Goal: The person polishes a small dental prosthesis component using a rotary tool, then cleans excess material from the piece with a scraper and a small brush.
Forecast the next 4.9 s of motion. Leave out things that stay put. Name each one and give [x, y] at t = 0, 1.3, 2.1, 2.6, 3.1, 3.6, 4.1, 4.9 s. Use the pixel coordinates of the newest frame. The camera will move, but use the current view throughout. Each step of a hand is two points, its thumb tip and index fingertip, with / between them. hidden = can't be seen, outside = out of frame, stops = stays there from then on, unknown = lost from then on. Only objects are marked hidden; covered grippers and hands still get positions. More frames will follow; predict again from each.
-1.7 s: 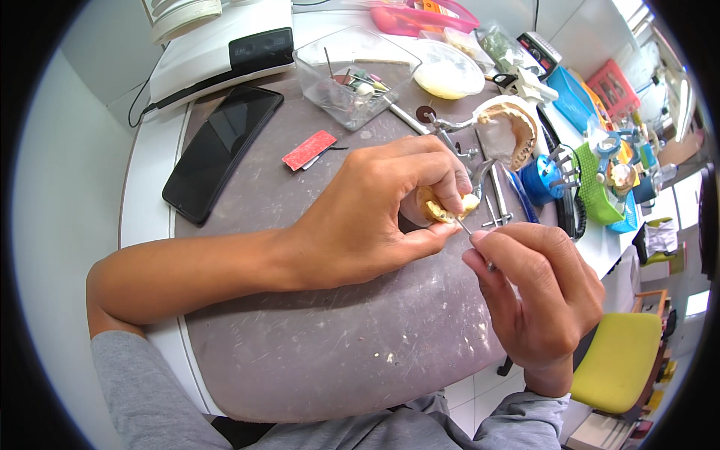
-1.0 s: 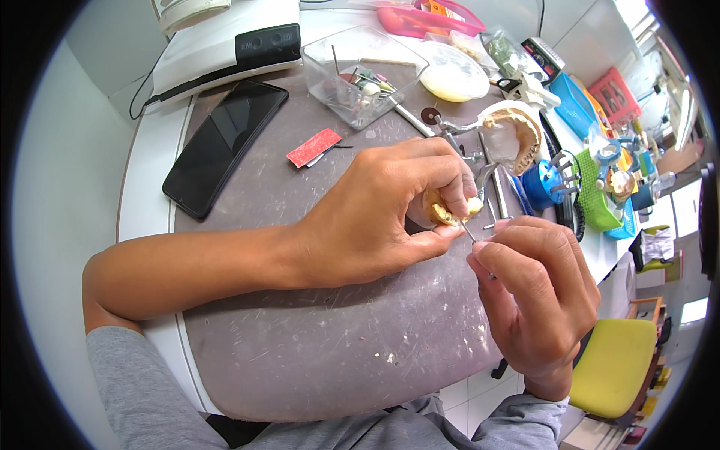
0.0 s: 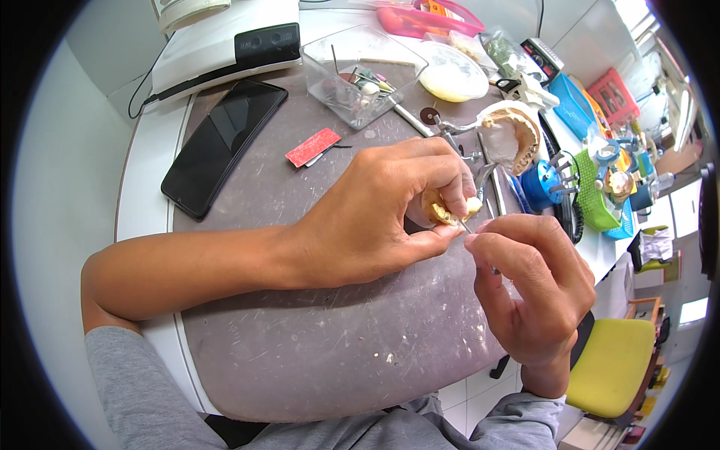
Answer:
dental casts on metal articulator: [456, 206] [444, 173] [444, 173] [444, 173] [444, 173] [444, 173] [435, 168] [438, 177]
small metal screwdriver: [471, 235] [476, 268] [463, 267] [548, 246] [493, 177] [485, 168] [483, 166] [498, 158]
small tooth crown: hidden [454, 202] hidden hidden hidden [404, 267] stops
left hand: [446, 227]/[445, 212] [439, 209]/[451, 192] [455, 179]/[461, 156] [401, 282]/[409, 267] [400, 283]/[405, 263] [405, 189]/[416, 163] [460, 173]/[452, 162] [453, 176]/[451, 165]
right hand: [480, 253]/[487, 240] [480, 278]/[492, 270] [472, 277]/[484, 271] [533, 238]/[545, 227] [504, 180]/[512, 167] [498, 178]/[501, 163] [476, 181]/[501, 162] [494, 158]/[531, 149]

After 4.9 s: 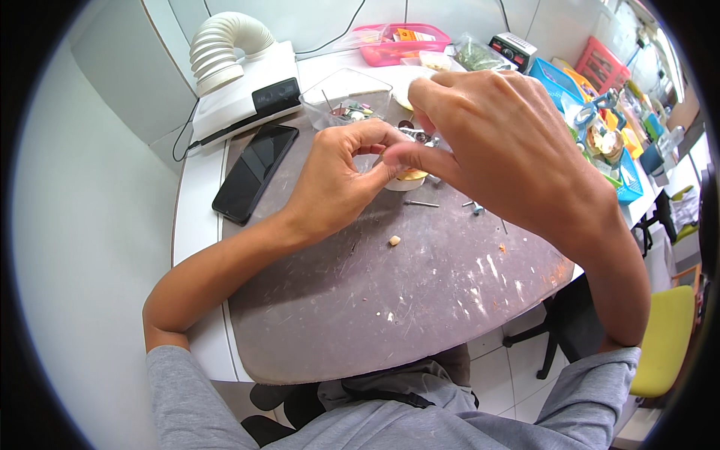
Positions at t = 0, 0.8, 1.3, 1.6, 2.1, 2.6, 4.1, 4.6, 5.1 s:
dental casts on metal articulator: [409, 170] [408, 168] [410, 169] [411, 172] [411, 170] [410, 173] [412, 167] [414, 166] [404, 143]
small metal screwdriver: [428, 139] [423, 140] [412, 149] [415, 149] [416, 141] [416, 138] [461, 206] [449, 228] [449, 228]
left hand: [411, 163]/[411, 157] [411, 163]/[411, 160] [401, 164]/[404, 157] [409, 167]/[407, 158] [408, 163]/[407, 158] [409, 167]/[408, 161] [395, 200]/[402, 158] [392, 201]/[408, 167] [395, 187]/[394, 128]
right hand: [426, 140]/[452, 125] [440, 140]/[451, 133] [418, 149]/[436, 137] [421, 158]/[429, 143] [421, 155]/[442, 137] [428, 152]/[446, 136] [476, 213]/[478, 202] [458, 217]/[468, 193] [424, 179]/[423, 137]

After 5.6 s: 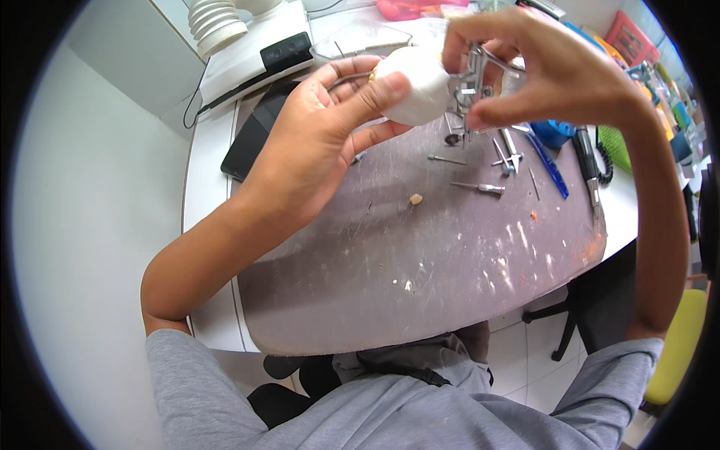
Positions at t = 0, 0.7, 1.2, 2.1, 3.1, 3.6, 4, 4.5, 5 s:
dental casts on metal articulator: [433, 83] [419, 89] [438, 63] [447, 50] [440, 126] [430, 126] stops
metal scalpel scraper: [508, 119] [508, 119] [508, 119] [508, 119] [508, 119] [507, 120] [526, 128] [570, 268] [532, 289]
left hand: [407, 78]/[394, 67] [369, 65]/[377, 85] [432, 93]/[397, 28] [439, 97]/[439, 22] [421, 183]/[433, 111] [369, 126]/[372, 116] [371, 132]/[370, 121] [365, 112]/[357, 108] [468, 199]/[468, 210]
right hand: [482, 119]/[469, 75] [439, 80]/[431, 72] [479, 101]/[474, 63] [465, 154]/[476, 142] [515, 177]/[515, 168] [520, 130]/[523, 120] [552, 128]/[551, 103] [548, 250]/[551, 225] [503, 264]/[525, 245]

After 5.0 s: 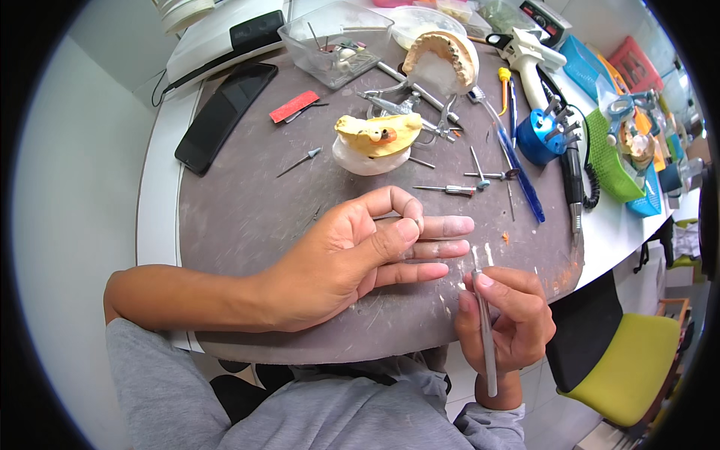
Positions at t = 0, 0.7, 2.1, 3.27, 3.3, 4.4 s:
metal scalpel scraper: [485, 326] [544, 312] [523, 320] [484, 315] [484, 316] [510, 402]
left hand: [422, 219]/[422, 230] [428, 274]/[431, 271] [426, 278]/[422, 279] [432, 293]/[425, 290] [432, 294]/[426, 289] [426, 275]/[430, 274]
right hand: [458, 289]/[484, 275] [502, 298]/[535, 290] [454, 301]/[479, 295] [436, 293]/[449, 276] [437, 293]/[451, 277] [445, 421]/[442, 426]

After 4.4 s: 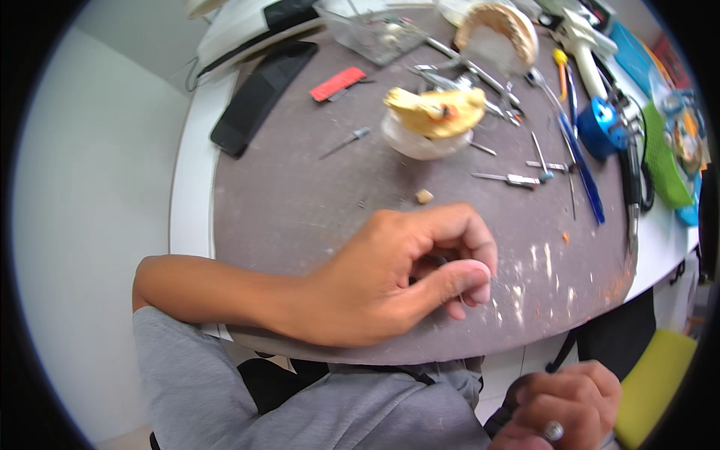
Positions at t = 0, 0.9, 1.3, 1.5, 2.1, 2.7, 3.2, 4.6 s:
metal scalpel scraper: [552, 431] [587, 326] [579, 327] [574, 334] [569, 318] [562, 328] [552, 330] [540, 337]
left hand: [478, 275]/[481, 274] [471, 263]/[474, 258] [471, 271]/[473, 260] [473, 268]/[470, 256] [471, 265]/[468, 263] [472, 261]/[469, 259] [467, 220]/[470, 230] [477, 249]/[477, 252]
right hand: [479, 442]/outside [512, 299]/[543, 274] [491, 296]/[533, 283] [491, 288]/[527, 280] [494, 296]/[528, 284] [493, 293]/[520, 281] [500, 302]/[535, 282] [492, 298]/[516, 286]

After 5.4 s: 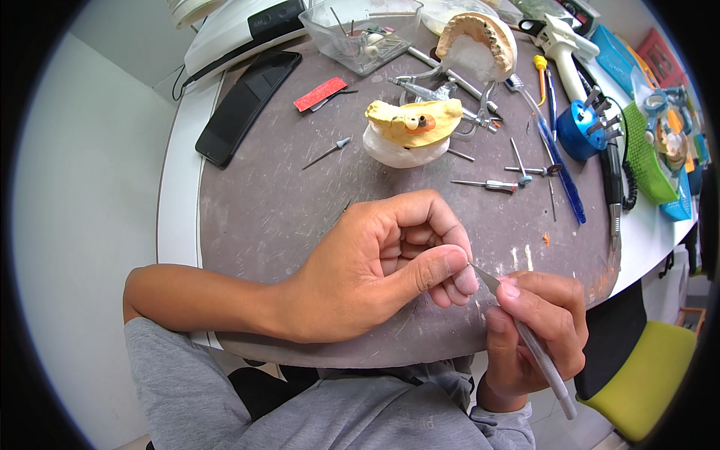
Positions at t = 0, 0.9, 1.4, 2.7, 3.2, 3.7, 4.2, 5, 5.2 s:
metal scalpel scraper: [529, 337] [533, 334] [555, 336] [518, 154] stops
tiny dental screw component: [470, 263] [468, 261] [471, 277] [472, 234] [471, 229] [471, 225] [471, 220] [472, 234] [473, 237]
blue toothbrush: [554, 152] [554, 152] [554, 152] [554, 152] [554, 152] [546, 137] [540, 229] [519, 283] [553, 285]
left hand: [460, 258]/[462, 260] [455, 268]/[463, 255] [454, 274]/[465, 280] [461, 232]/[465, 248] [459, 221]/[466, 236] [463, 221]/[472, 235] [461, 215]/[466, 236] [459, 227]/[460, 237] [467, 239]/[466, 249]
right hand: [479, 302]/[504, 290] [485, 296]/[508, 281] [485, 320]/[516, 296] [466, 274]/[472, 218] [569, 162]/[572, 149] [578, 181]/[573, 142] [570, 279]/[576, 245] [546, 305]/[560, 278] [571, 304]/[583, 273]

